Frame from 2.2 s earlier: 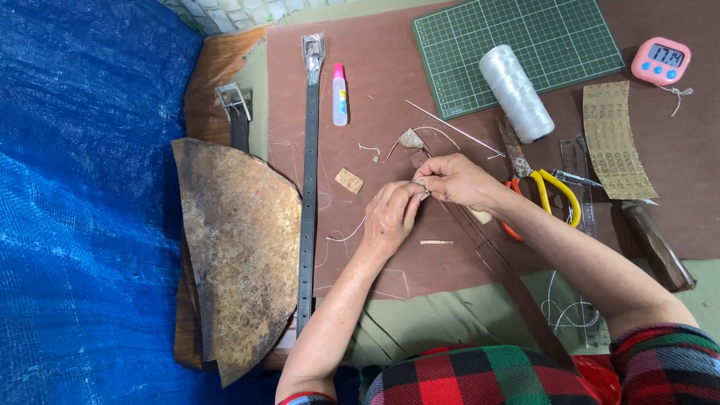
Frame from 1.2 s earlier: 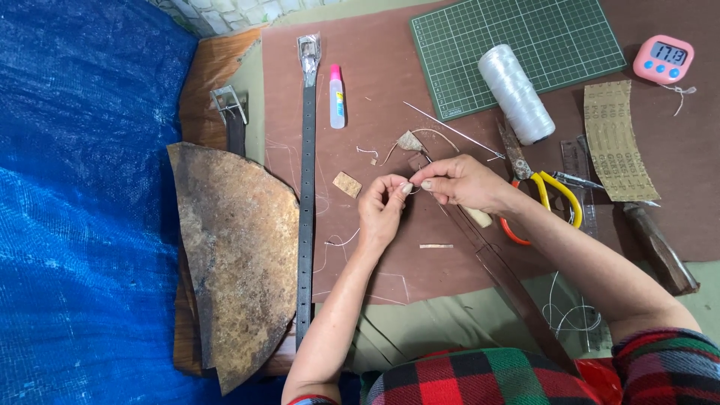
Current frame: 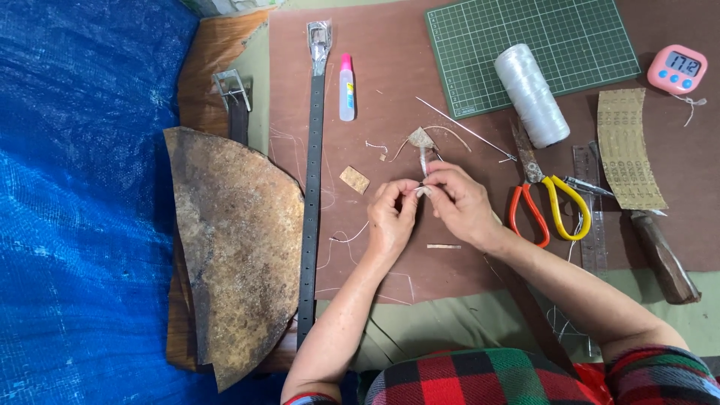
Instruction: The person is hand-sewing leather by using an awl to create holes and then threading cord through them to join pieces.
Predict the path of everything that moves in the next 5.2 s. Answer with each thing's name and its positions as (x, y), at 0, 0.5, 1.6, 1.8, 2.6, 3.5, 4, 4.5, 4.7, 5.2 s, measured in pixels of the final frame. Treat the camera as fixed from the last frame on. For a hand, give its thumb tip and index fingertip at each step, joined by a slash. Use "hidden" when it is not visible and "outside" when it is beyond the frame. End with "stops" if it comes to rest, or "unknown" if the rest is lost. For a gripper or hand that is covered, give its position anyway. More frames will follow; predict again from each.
length of white thread: (422, 185) (420, 183) (419, 179) (418, 180) (420, 183) (400, 181) (403, 187) (412, 187) stops
left hand: (417, 192)/(417, 184) (412, 187)/(415, 181) (414, 187)/(413, 171) (413, 187)/(414, 175) (413, 194)/(415, 192) (378, 177)/(381, 174) (391, 178)/(393, 176) (416, 197)/(417, 194) (419, 200)/(420, 197) (415, 194)/(416, 189)
right hand: (431, 188)/(425, 183) (428, 188)/(424, 177) (427, 182)/(424, 180) (426, 184)/(425, 180) (435, 171)/(430, 161) (427, 186)/(424, 177) (426, 185)/(424, 180) (427, 185)/(418, 181) (425, 186)/(414, 176) (425, 199)/(419, 194)

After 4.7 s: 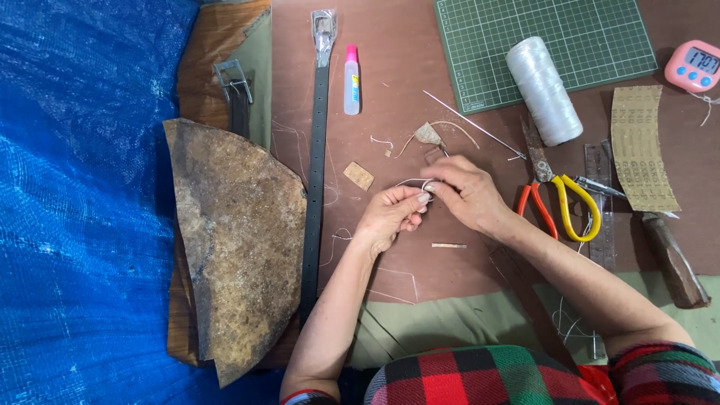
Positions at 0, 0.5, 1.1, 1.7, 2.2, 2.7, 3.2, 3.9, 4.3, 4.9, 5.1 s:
left hand: (424, 197)/(426, 194) (421, 191)/(422, 186) (418, 190)/(418, 184) (422, 189)/(417, 175) (418, 189)/(409, 171) (423, 193)/(416, 174) (417, 193)/(417, 172) (426, 197)/(415, 172) (419, 199)/(414, 173) (417, 195)/(408, 174) (418, 194)/(406, 174)
right hand: (432, 183)/(421, 173) (432, 197)/(426, 191) (427, 202)/(421, 198) (433, 201)/(425, 195) (437, 186)/(428, 179) (435, 191)/(428, 184) (439, 191)/(432, 187) (436, 197)/(430, 192) (443, 185)/(434, 176) (433, 200)/(430, 197) (437, 196)/(433, 191)

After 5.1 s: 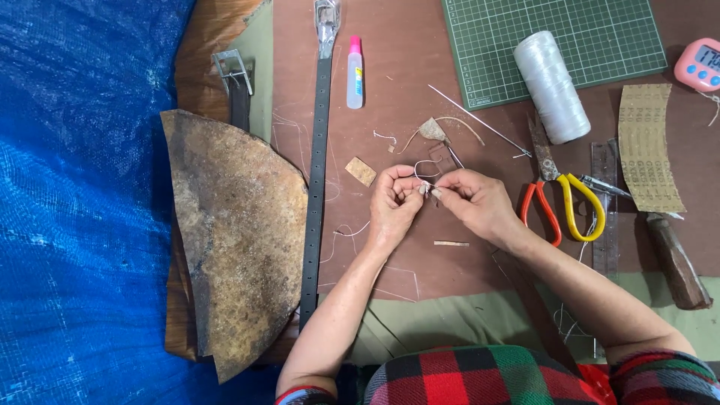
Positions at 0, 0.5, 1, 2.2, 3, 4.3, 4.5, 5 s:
length of white thread: (423, 181) (423, 182) (427, 182) (426, 182) (434, 194) (439, 193) stops
left hand: (421, 191)/(410, 170) (420, 193)/(409, 170) (426, 191)/(416, 166) (425, 194)/(413, 162) (429, 201)/(422, 168) (432, 193)/(441, 191) (438, 201)/(441, 192) (435, 205)/(438, 199)

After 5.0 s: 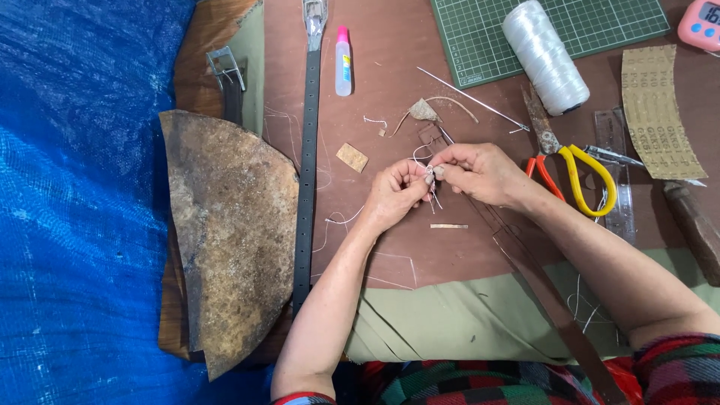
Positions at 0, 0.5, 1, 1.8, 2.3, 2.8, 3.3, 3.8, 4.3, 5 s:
left hand: (428, 182)/(430, 177) (429, 185)/(433, 178) (426, 172)/(431, 169) (425, 171)/(434, 172) (428, 174)/(433, 174) (426, 171)/(431, 171) (424, 166)/(428, 160) (424, 171)/(427, 168) (422, 170)/(427, 170) (420, 168)/(435, 170)

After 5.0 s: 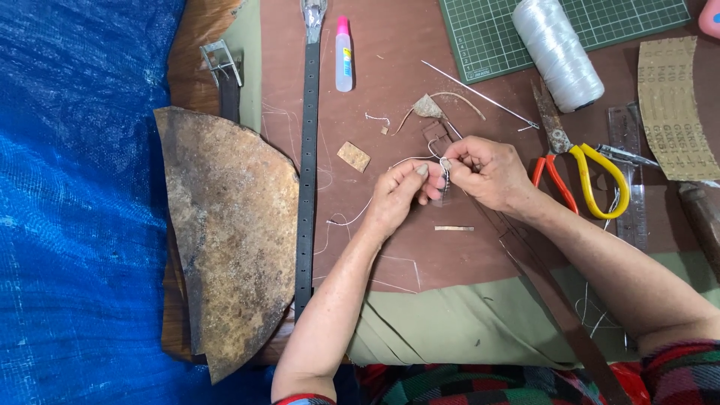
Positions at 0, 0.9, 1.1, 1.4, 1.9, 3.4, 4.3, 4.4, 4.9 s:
left hand: (424, 168)/(440, 171) (433, 174)/(436, 169) (431, 176)/(435, 173) (428, 179)/(433, 175) (431, 187)/(436, 182) (420, 167)/(431, 162) (421, 162)/(417, 164) (419, 161)/(415, 162) (420, 170)/(417, 159)
right hand: (454, 161)/(446, 157) (445, 164)/(438, 163) (445, 165)/(435, 164) (445, 170)/(434, 167) (442, 172)/(440, 171) (454, 139)/(455, 154) (436, 175)/(438, 179) (439, 170)/(439, 176) (463, 132)/(461, 143)

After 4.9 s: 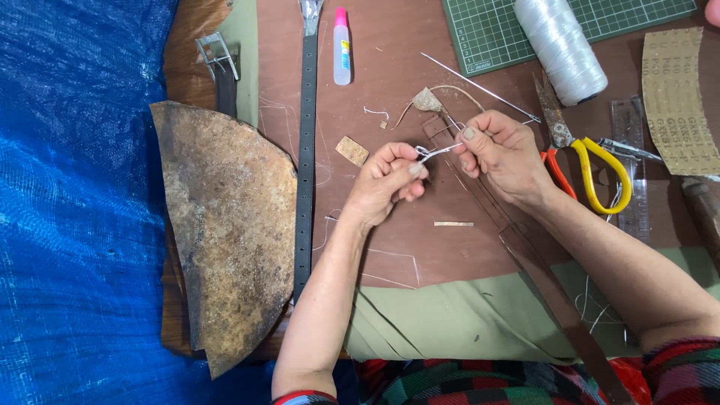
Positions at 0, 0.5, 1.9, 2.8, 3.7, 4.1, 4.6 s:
length of white thread: (430, 154) (411, 147) (428, 159) (414, 152) (427, 162) (431, 167) (436, 167)
left hand: (418, 165)/(415, 154) (392, 154)/(388, 150) (444, 176)/(443, 175) (418, 158)/(419, 150) (421, 165)/(423, 158) (426, 170)/(431, 164) (433, 167)/(438, 161)
right hand: (462, 126)/(460, 137) (457, 131)/(457, 145) (455, 133)/(456, 146) (431, 187)/(421, 156) (440, 167)/(433, 163) (446, 154)/(438, 155) (440, 157)/(438, 157)

